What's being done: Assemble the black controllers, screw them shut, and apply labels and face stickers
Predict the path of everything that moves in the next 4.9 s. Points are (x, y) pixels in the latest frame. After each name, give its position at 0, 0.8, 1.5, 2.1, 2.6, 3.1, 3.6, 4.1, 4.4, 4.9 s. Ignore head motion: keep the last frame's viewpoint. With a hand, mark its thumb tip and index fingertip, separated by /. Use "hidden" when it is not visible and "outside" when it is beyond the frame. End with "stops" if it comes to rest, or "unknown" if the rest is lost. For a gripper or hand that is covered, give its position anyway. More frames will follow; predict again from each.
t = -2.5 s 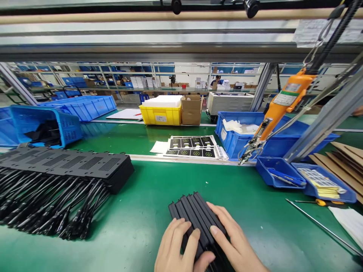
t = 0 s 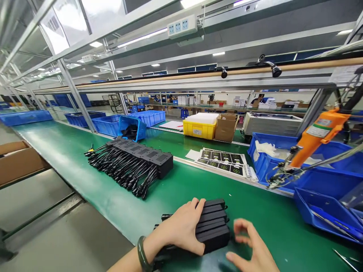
stack of black controllers with cables: (208, 225) (216, 221) (277, 232) stops
orange electric screwdriver: (316, 134) (316, 134) (316, 134) (318, 138) outside outside outside outside outside outside
left hand: (203, 253)/(208, 201) (220, 251)/(207, 202) (265, 255)/(267, 219) (257, 240)/(261, 216) (260, 239)/(263, 217) (259, 237)/(262, 216) (260, 238)/(264, 215) (261, 239)/(263, 216) stops
right hand: (224, 251)/(225, 224) (221, 245)/(226, 204) (284, 219)/(302, 225) (306, 140)/(296, 139) outside/(327, 133) outside/(327, 135) outside/(324, 138) outside/(342, 150) outside outside/(353, 150)

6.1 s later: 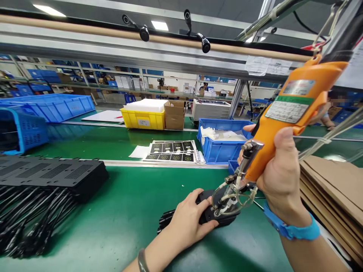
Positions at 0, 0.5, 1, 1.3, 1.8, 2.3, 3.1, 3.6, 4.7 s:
orange electric screwdriver: (285, 115) (285, 126) (317, 93) (273, 98) (259, 118) (289, 83) (234, 115) hidden (311, 109)
left hand: (214, 225)/(214, 201) (215, 227)/(213, 202) (215, 226)/(212, 199) (213, 227)/(212, 199) (214, 228)/(213, 200) (217, 232)/(214, 201) (217, 230)/(213, 199) (216, 231)/(215, 204) (204, 212)/(204, 191)
right hand: (295, 124)/(247, 127) (288, 141)/(249, 140) (351, 89)/(274, 104) (282, 103)/(243, 110) (262, 125)/(235, 131) (314, 74)/(252, 95) (232, 123)/(215, 131) unknown

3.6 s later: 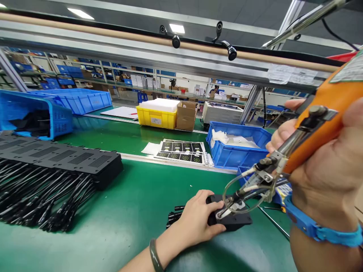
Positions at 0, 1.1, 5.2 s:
orange electric screwdriver: hidden (341, 123) (258, 123)
black controller with two cables: (228, 211) (224, 209) (180, 176)
left hand: (225, 233)/(224, 207) (213, 214)/(214, 193) (199, 262)/(199, 235)

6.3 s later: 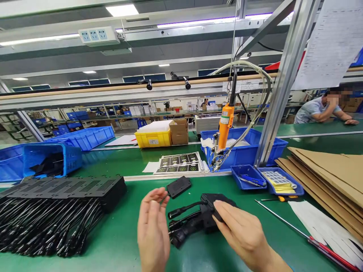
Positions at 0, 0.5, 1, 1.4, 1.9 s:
orange electric screwdriver: (225, 125) (225, 125) (226, 125) (239, 119) (235, 126)
left hand: (155, 199)/(160, 193) (212, 217)/(216, 208) (212, 233)/(215, 208) (216, 235)/(216, 207) (215, 233)/(216, 207)
right hand: (222, 219)/(212, 210) (211, 222)/(204, 225) (220, 131)/(218, 130) (237, 122)/(224, 126) (233, 130)/(224, 136)

